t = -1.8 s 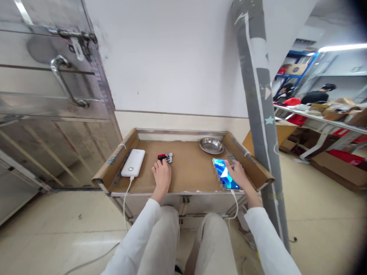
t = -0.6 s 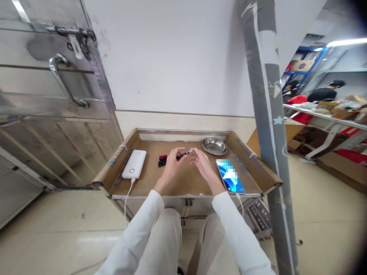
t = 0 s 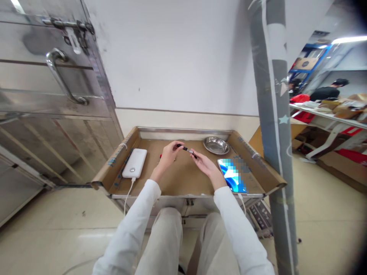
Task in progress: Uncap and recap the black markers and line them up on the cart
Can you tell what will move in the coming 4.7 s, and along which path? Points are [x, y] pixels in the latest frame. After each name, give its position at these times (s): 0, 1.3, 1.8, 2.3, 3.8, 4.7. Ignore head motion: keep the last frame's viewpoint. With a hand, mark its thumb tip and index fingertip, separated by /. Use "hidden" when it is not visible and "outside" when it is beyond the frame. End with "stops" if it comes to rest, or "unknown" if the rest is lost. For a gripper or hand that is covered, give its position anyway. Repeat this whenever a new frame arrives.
black-capped marker: hidden hidden [169, 162] [187, 157] [186, 160] [185, 156]
left hand: [183, 148]/[184, 146] [180, 157]/[180, 156] [167, 167]/[166, 165] [188, 159]/[186, 155] [184, 162]/[185, 162] [174, 159]/[174, 158]
right hand: [194, 152]/[193, 150] [191, 156]/[189, 156] [192, 156]/[189, 155] [194, 156]/[190, 158] [189, 160]/[187, 156] [197, 160]/[194, 160]

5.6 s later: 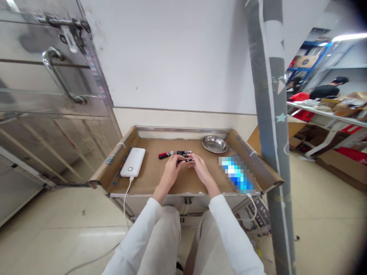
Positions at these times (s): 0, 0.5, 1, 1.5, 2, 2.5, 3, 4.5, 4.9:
black-capped marker: [184, 160] [179, 152] [184, 159] stops
black-capped marker: [164, 157] [164, 157] [164, 157] [164, 157] [164, 157] [166, 156] [182, 157] [184, 163] [184, 161]
left hand: [183, 161]/[183, 158] [172, 145]/[171, 143] [179, 161]/[181, 159] [180, 163]/[182, 163] [178, 160]/[178, 161] [166, 158]/[165, 157] [178, 160]/[179, 157] [177, 160]/[179, 159] [180, 163]/[181, 163]
right hand: [193, 155]/[188, 155] [188, 157]/[187, 154] [191, 158]/[190, 155] [182, 160]/[182, 159] [186, 162]/[185, 161] [186, 162]/[183, 161] [191, 155]/[187, 154] [183, 165]/[182, 163] [188, 162]/[186, 162]

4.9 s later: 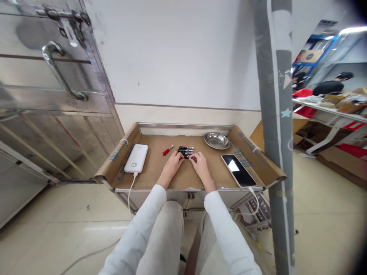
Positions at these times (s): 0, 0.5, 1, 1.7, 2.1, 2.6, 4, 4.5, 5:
red-capped marker: [168, 150] [169, 150] [189, 156] [183, 156] [186, 160] stops
left hand: [183, 159]/[184, 159] [169, 154]/[168, 151] [184, 156]/[185, 154] [178, 154]/[178, 152] [181, 159]/[182, 159] [182, 160]/[184, 161] [173, 153]/[174, 153] [182, 161]/[182, 162] [180, 153]/[180, 153]
right hand: [191, 158]/[189, 158] [192, 158]/[189, 159] [198, 151]/[193, 151] [194, 156]/[193, 152] [186, 163]/[185, 160] [190, 160]/[187, 160] [195, 156]/[192, 157] [192, 160]/[190, 160] [193, 161]/[192, 160]

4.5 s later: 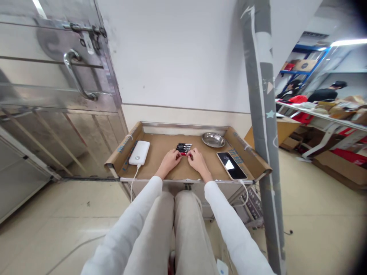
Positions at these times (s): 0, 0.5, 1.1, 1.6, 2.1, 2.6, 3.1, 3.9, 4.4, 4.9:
red-capped marker: [183, 154] [184, 154] [184, 154] [184, 154] [185, 154] [184, 150] [169, 146] stops
left hand: [180, 156]/[181, 157] [179, 149]/[179, 149] [181, 150]/[181, 149] [181, 150]/[182, 150] [186, 156]/[186, 153] [184, 151]/[184, 150] [171, 148]/[171, 148] [181, 153]/[181, 154] [182, 153]/[185, 149] [184, 154]/[184, 153]
right hand: [190, 156]/[188, 156] [191, 157]/[190, 156] [189, 149]/[187, 149] [187, 150]/[185, 150] [193, 148]/[191, 148] [190, 150]/[187, 147] [192, 152]/[186, 150] [189, 154]/[188, 154] [190, 151]/[188, 151] [195, 151]/[193, 151]

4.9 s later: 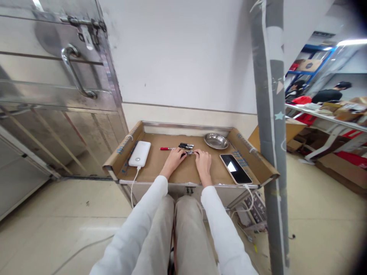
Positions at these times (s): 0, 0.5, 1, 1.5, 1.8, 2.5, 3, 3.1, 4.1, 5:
black-capped marker: [189, 153] [176, 150] [170, 150] stops
left hand: [186, 155]/[185, 154] [178, 150]/[177, 149] [166, 152]/[169, 151] [164, 157]/[164, 154] unknown
right hand: [197, 153]/[195, 153] [191, 156]/[188, 144] [192, 155]/[189, 153] [191, 155]/[189, 154] [190, 155]/[189, 155] [190, 155]/[189, 155] [191, 154]/[189, 154] [192, 153]/[189, 153] [193, 153]/[189, 152] [189, 157]/[186, 145]

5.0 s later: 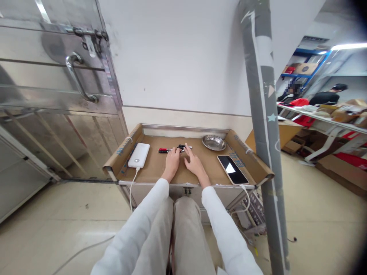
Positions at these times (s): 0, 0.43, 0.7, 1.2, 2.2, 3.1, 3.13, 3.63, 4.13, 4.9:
black-capped marker: [182, 148] [182, 148] [182, 148] [182, 148] [182, 148] [186, 153] [186, 153] [184, 153] [165, 156] [165, 156]
black-capped marker: [179, 152] [165, 156] stops
left hand: [179, 153]/[180, 152] [169, 155]/[171, 153] [170, 156]/[171, 152] [181, 151]/[181, 151] [186, 154]/[188, 155] [185, 156]/[183, 156] [185, 156]/[183, 155] [182, 154]/[182, 154] [167, 158]/[168, 155] unknown
right hand: [187, 158]/[184, 146] [191, 155]/[186, 150] [190, 155]/[187, 150] [191, 155]/[192, 155] [191, 154]/[190, 154] [194, 153]/[192, 153] [193, 153]/[192, 153] [188, 155]/[186, 150] [186, 151]/[183, 146] [191, 151]/[189, 151]

